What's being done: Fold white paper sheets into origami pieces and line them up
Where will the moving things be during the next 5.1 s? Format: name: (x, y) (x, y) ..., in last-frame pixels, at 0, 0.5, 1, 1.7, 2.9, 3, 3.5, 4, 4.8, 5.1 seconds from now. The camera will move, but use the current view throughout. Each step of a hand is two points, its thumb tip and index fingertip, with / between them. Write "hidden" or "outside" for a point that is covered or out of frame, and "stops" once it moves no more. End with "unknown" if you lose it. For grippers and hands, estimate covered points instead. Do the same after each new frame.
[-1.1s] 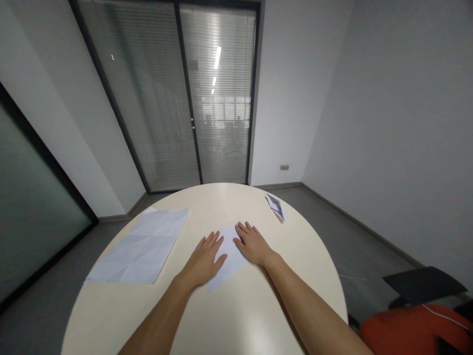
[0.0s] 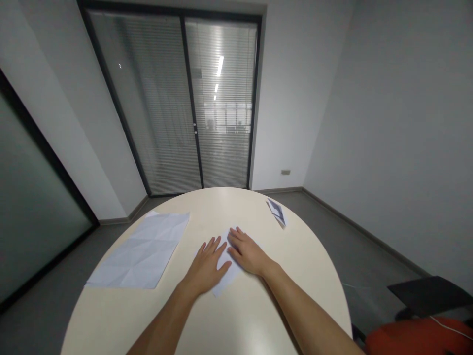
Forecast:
folded white paper sheet: (228, 259) (231, 258) (229, 258) (229, 256) (226, 251) stops
left hand: (228, 262)/(227, 243) (230, 264)/(227, 245) (227, 259)/(226, 244) (225, 258)/(225, 243) (222, 254)/(221, 243) (223, 253)/(221, 243) (218, 250)/(215, 241) (222, 254)/(223, 241) (220, 254)/(220, 240) (221, 254)/(219, 239)

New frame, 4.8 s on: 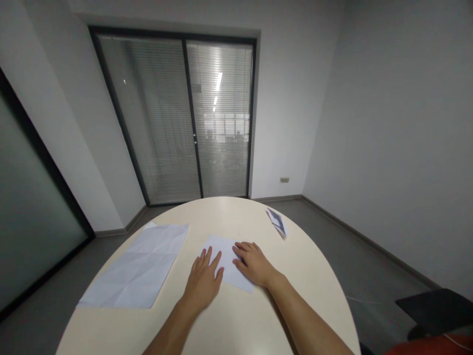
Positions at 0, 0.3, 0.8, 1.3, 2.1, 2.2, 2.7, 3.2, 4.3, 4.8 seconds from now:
left hand: (220, 268)/(220, 253) (221, 268)/(219, 252) (219, 265)/(219, 251) (224, 269)/(224, 255) (222, 268)/(225, 256) (224, 269)/(225, 256) (221, 267)/(223, 255) (228, 279)/(228, 259) (230, 279)/(228, 261) (227, 275)/(225, 258)
right hand: (235, 261)/(231, 250) (229, 265)/(226, 251) (235, 260)/(235, 245) (234, 263)/(228, 251) (229, 273)/(227, 252) (228, 272)/(227, 251) (229, 277)/(227, 252) (232, 267)/(227, 255) (236, 264)/(229, 260) (235, 270)/(229, 268)

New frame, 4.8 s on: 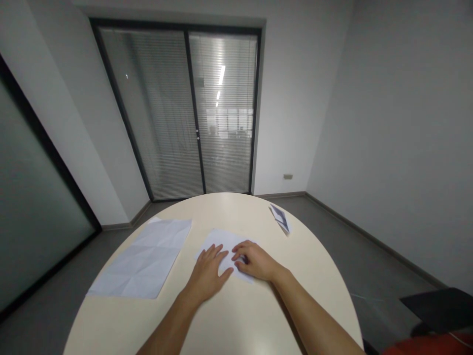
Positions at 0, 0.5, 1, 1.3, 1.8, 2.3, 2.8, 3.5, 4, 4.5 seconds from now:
left hand: (230, 269)/(228, 253) (223, 262)/(225, 250) (221, 261)/(224, 250) (228, 271)/(232, 262) (232, 278)/(232, 266) (231, 277)/(231, 266) (230, 274)/(231, 266) (232, 275)/(233, 266) (230, 265)/(232, 265) (222, 258)/(225, 258)
right hand: (238, 265)/(232, 263) (237, 285)/(230, 263) (240, 286)/(234, 257) (242, 288)/(235, 259) (243, 287)/(236, 258) (246, 290)/(237, 262) (245, 291)/(236, 259) (243, 289)/(235, 255) (241, 279)/(242, 265) (242, 249)/(244, 258)

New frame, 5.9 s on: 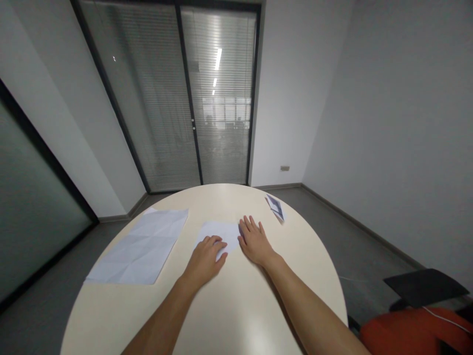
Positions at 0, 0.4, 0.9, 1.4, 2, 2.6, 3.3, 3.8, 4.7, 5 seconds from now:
left hand: (224, 253)/(228, 246) (225, 251)/(225, 241) (224, 249)/(224, 241) (221, 250)/(226, 240) (224, 252)/(229, 242) (225, 255)/(230, 242) (229, 263)/(230, 243) (228, 263)/(229, 243) (223, 251)/(231, 244) (222, 252)/(230, 244)
right hand: (240, 237)/(241, 221) (230, 246)/(234, 230) (227, 248)/(237, 227) (235, 241)/(236, 227) (234, 240)/(230, 234) (229, 250)/(233, 230) (234, 242)/(234, 230) (236, 241)/(238, 227) (236, 239)/(230, 235) (237, 240)/(231, 233)

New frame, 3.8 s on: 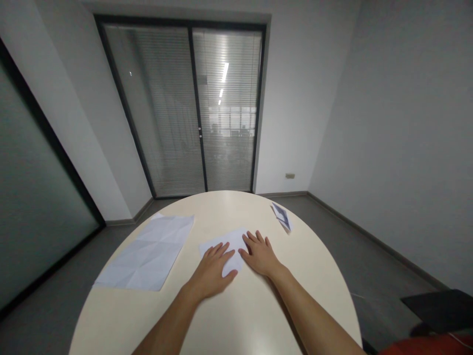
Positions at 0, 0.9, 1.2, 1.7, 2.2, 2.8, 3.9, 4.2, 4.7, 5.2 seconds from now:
left hand: (234, 272)/(235, 251) (228, 260)/(236, 253) (228, 261)/(235, 252) (223, 257)/(229, 246) (223, 256)/(227, 245) (225, 264)/(227, 245) (231, 269)/(227, 246) (229, 267)/(228, 248) (229, 263)/(228, 260) (228, 257)/(230, 257)
right hand: (241, 250)/(243, 235) (242, 247)/(235, 243) (242, 248)/(237, 241) (238, 254)/(230, 248) (231, 280)/(226, 253) (232, 286)/(226, 249) (239, 269)/(235, 249) (244, 270)/(238, 257) (241, 259)/(239, 257) (241, 252)/(238, 254)

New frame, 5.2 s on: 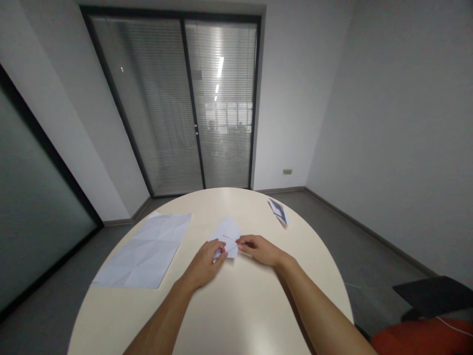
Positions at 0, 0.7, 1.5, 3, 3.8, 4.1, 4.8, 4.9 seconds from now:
folded white paper sheet: (227, 240) (228, 239) (228, 242) (229, 245) (231, 245) (231, 262) (230, 254) (231, 251)
left hand: (225, 252)/(228, 252) (217, 249)/(220, 239) (223, 252)/(227, 246) (229, 262)/(232, 252) (232, 258)/(232, 256) (227, 257)/(230, 252) stops
right hand: (239, 247)/(235, 249) (241, 246)/(236, 239) (238, 256)/(232, 256) (238, 251)/(230, 246) (244, 248)/(233, 248) (244, 256)/(231, 257) (237, 252)/(231, 243) (238, 250)/(234, 244)

